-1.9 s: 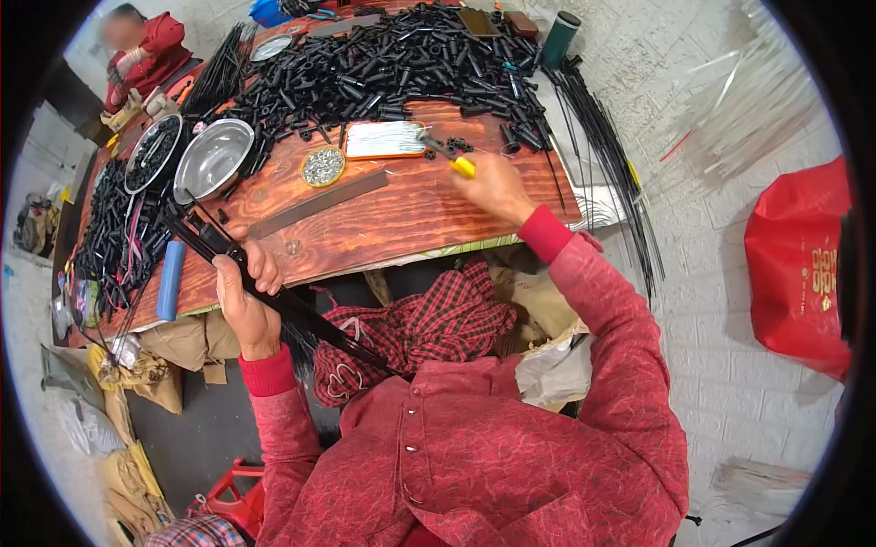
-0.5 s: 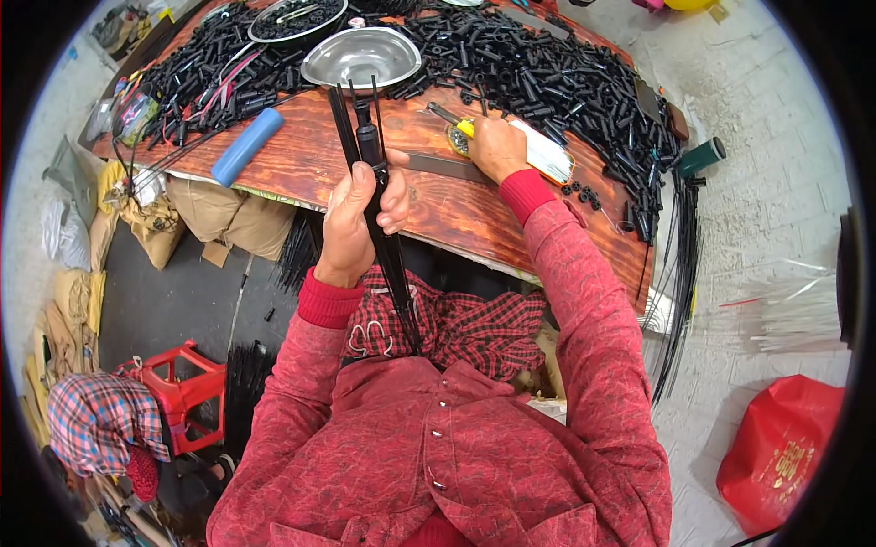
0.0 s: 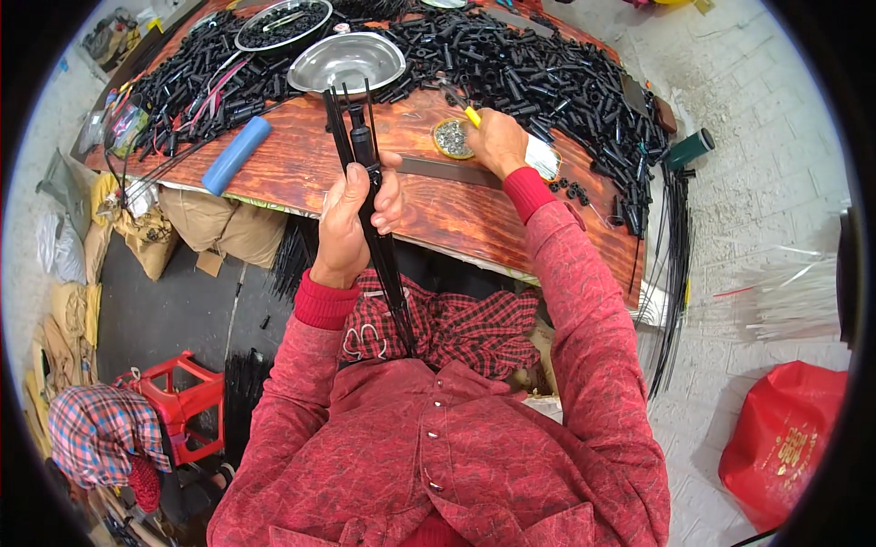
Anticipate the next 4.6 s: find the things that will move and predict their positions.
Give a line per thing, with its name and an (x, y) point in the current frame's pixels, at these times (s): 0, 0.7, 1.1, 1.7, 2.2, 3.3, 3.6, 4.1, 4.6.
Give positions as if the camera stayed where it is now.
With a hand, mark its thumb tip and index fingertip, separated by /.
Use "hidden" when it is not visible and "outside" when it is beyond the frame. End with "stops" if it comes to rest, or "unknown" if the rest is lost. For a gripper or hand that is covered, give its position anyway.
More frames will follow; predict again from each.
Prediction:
bundle of black umbrella ribs: (375, 230) (404, 237) (412, 250) (412, 254) (415, 256) (422, 254) stops
yellow-handled end-cutting pliers: (468, 111) (494, 148) (494, 168) (502, 178) (483, 186) (501, 175) stops
left hand: (349, 161)/(399, 161) (394, 167)/(432, 163) (438, 199)/(441, 181) (438, 199)/(438, 199) (441, 197)/(441, 195) (430, 197)/(447, 171) (428, 198)/(442, 169) (429, 198)/(443, 170) (437, 196)/(449, 170)
right hand: (473, 128)/(480, 126) (464, 162)/(455, 169) (457, 193)/(439, 192) (460, 197)/(463, 198) (461, 205)/(462, 192) (462, 191)/(452, 198) (462, 192)/(452, 199) (463, 193)/(454, 202) (463, 195)/(447, 180)

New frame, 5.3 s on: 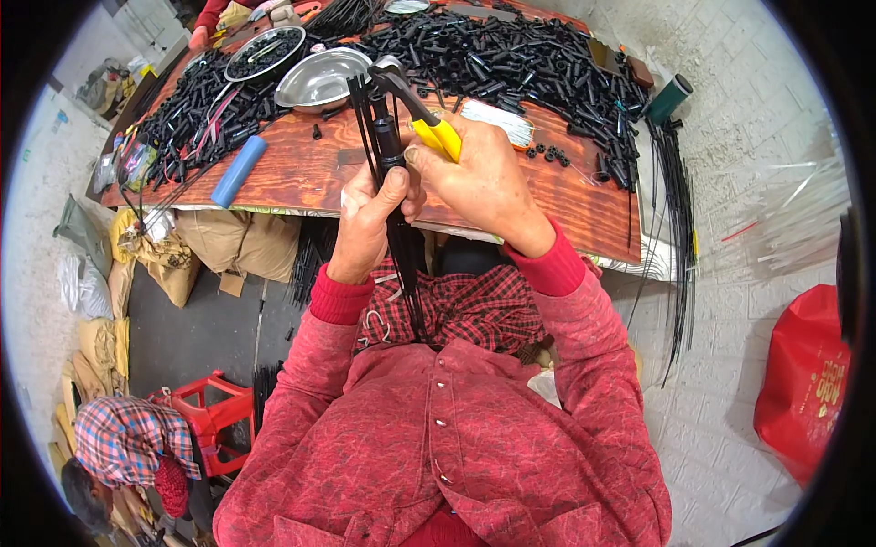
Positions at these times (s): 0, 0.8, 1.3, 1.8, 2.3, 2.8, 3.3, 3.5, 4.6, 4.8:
yellow-handled end-cutting pliers: (427, 123) (437, 133) (449, 132) (447, 132) (439, 133) (435, 130) (436, 126) (432, 134) (452, 125) (478, 166)
right hand: (425, 145)/(424, 132) (412, 155)/(412, 153) (414, 159)/(411, 164) (413, 159)/(411, 163) (416, 160)/(416, 157) (414, 161)/(417, 154) (416, 161)/(419, 154) (411, 155)/(416, 146) (424, 145)/(420, 155) (465, 180)/(483, 205)

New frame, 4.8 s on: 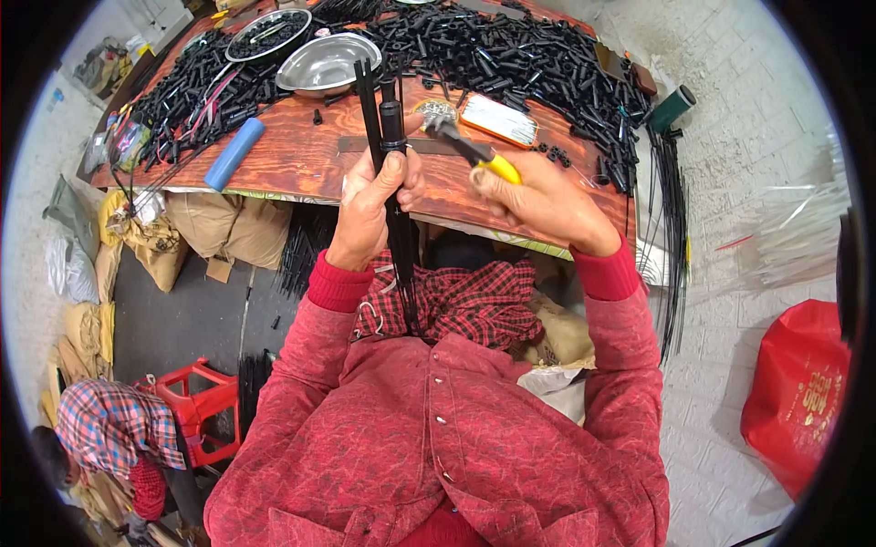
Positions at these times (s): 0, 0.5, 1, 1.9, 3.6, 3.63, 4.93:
yellow-handled end-cutting pliers: (487, 161) (484, 178) (485, 169) (489, 166) (482, 181) (483, 181) (473, 190)
left hand: (397, 150)/(418, 120) (416, 153)/(430, 147) (416, 155)/(432, 140) (419, 157)/(430, 152) (372, 147)/(432, 146) (373, 148)/(433, 147) (369, 164)/(432, 153)
right hand: (475, 175)/(489, 201) (479, 194)/(502, 203) (480, 188)/(484, 202) (489, 184)/(498, 197) (472, 193)/(495, 219) (472, 194)/(494, 219) (463, 201)/(491, 221)

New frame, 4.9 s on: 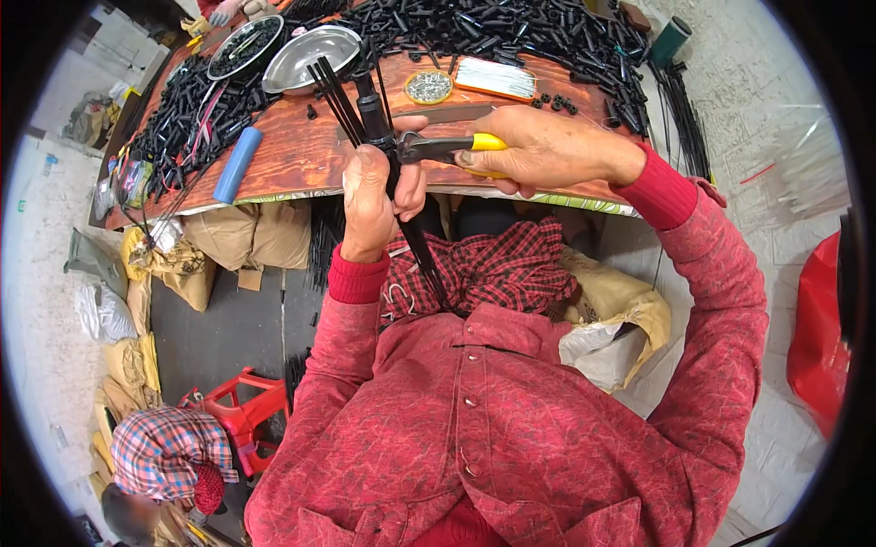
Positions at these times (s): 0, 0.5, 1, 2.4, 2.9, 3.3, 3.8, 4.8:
bundle of black umbrella ribs: (398, 202) (397, 204) (398, 201) (403, 207) (383, 200) (395, 197) (331, 217) (372, 279)
yellow-handled end-cutting pliers: (472, 150) (474, 163) (480, 157) (471, 164) (460, 156) (492, 143) (525, 156) (525, 156)
left hand: (357, 144)/(423, 121) (351, 157)/(429, 131) (355, 152)/(422, 121) (383, 150)/(423, 133) (337, 153)/(397, 120) (365, 153)/(408, 124) (191, 168)/(279, 120) (192, 232)/(211, 234)
right hand: (463, 163)/(498, 179) (459, 170)/(494, 191) (469, 168)/(496, 188) (470, 176)/(500, 193) (448, 171)/(479, 193) (482, 160)/(498, 171) (512, 190)/(515, 181) (463, 310)/(473, 302)

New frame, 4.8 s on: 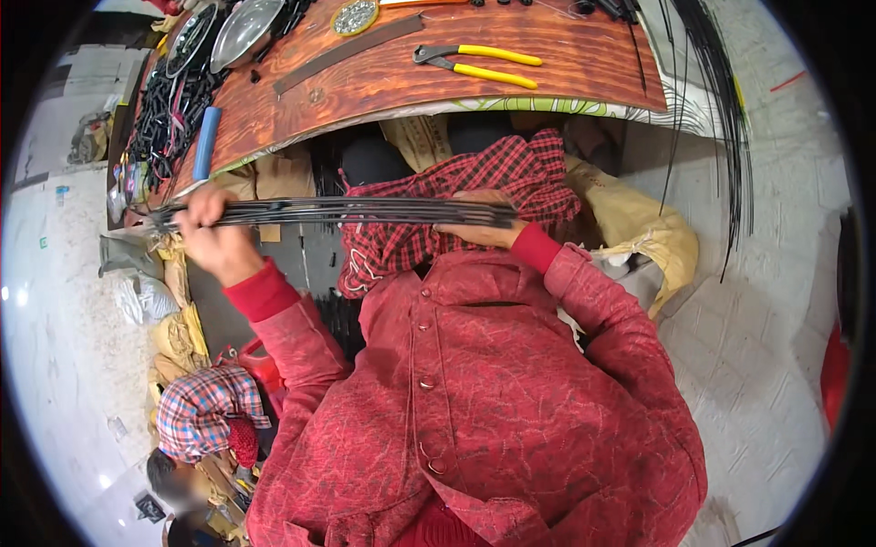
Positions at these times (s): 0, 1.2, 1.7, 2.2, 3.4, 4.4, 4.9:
bundle of black umbrella ribs: (335, 211) (522, 188) (446, 109) (451, 126) (374, 131) (294, 178) (303, 128)
left hand: (173, 210)/(184, 206) (408, 162)/(425, 168) (434, 185)/(441, 182) (443, 186)/(456, 182) (337, 140)/(343, 128) (248, 133)/(234, 91) (284, 86)/(246, 56)
right hand: (444, 230)/(457, 220) (427, 188)/(437, 193) (408, 147)/(426, 146) (415, 158)/(436, 161) (370, 153)/(389, 150) (269, 144)/(278, 112) (289, 56)/(295, 67)

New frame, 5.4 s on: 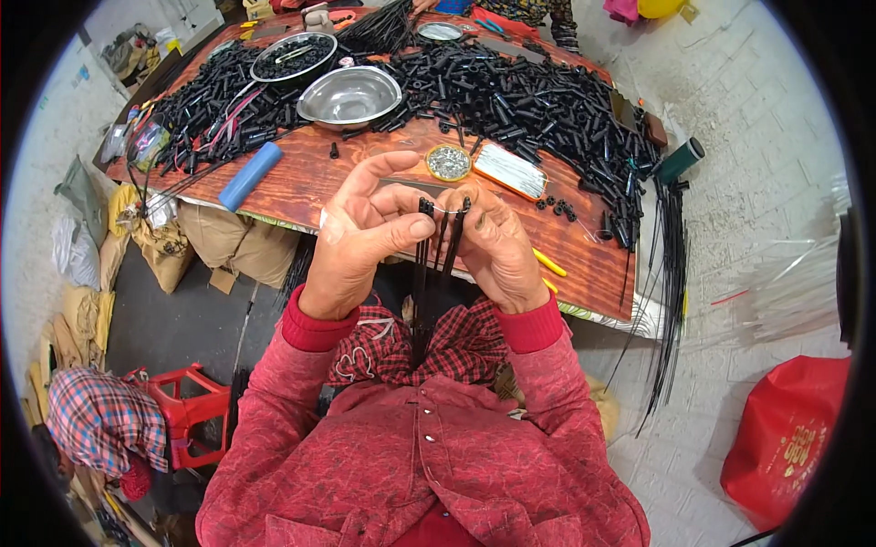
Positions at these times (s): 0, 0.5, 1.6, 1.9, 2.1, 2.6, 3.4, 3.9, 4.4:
bundle of black umbrella ribs: (431, 280) (436, 295) (451, 296) (489, 286) (513, 293) (546, 304) (501, 284) (443, 273) (436, 274)
small black notched plastic ring: (541, 204) (541, 204) (541, 204) (541, 204) (541, 204) (534, 197) (514, 179) (453, 177) (446, 181)
left hand: (428, 222)/(414, 156) (451, 239)/(424, 184) (418, 230)/(400, 185) (437, 207)/(461, 172) (515, 197)/(517, 195) (536, 205)/(542, 195) (508, 162)/(517, 166) (446, 156)/(456, 164) (438, 160)/(434, 164)
right hand: (471, 214)/(453, 209) (472, 243)/(443, 221) (444, 245)/(427, 242) (499, 247)/(475, 245) (519, 258)/(496, 245) (555, 279)/(533, 259) (520, 231)/(504, 231) (448, 216)/(445, 219) (437, 214)/(434, 218)

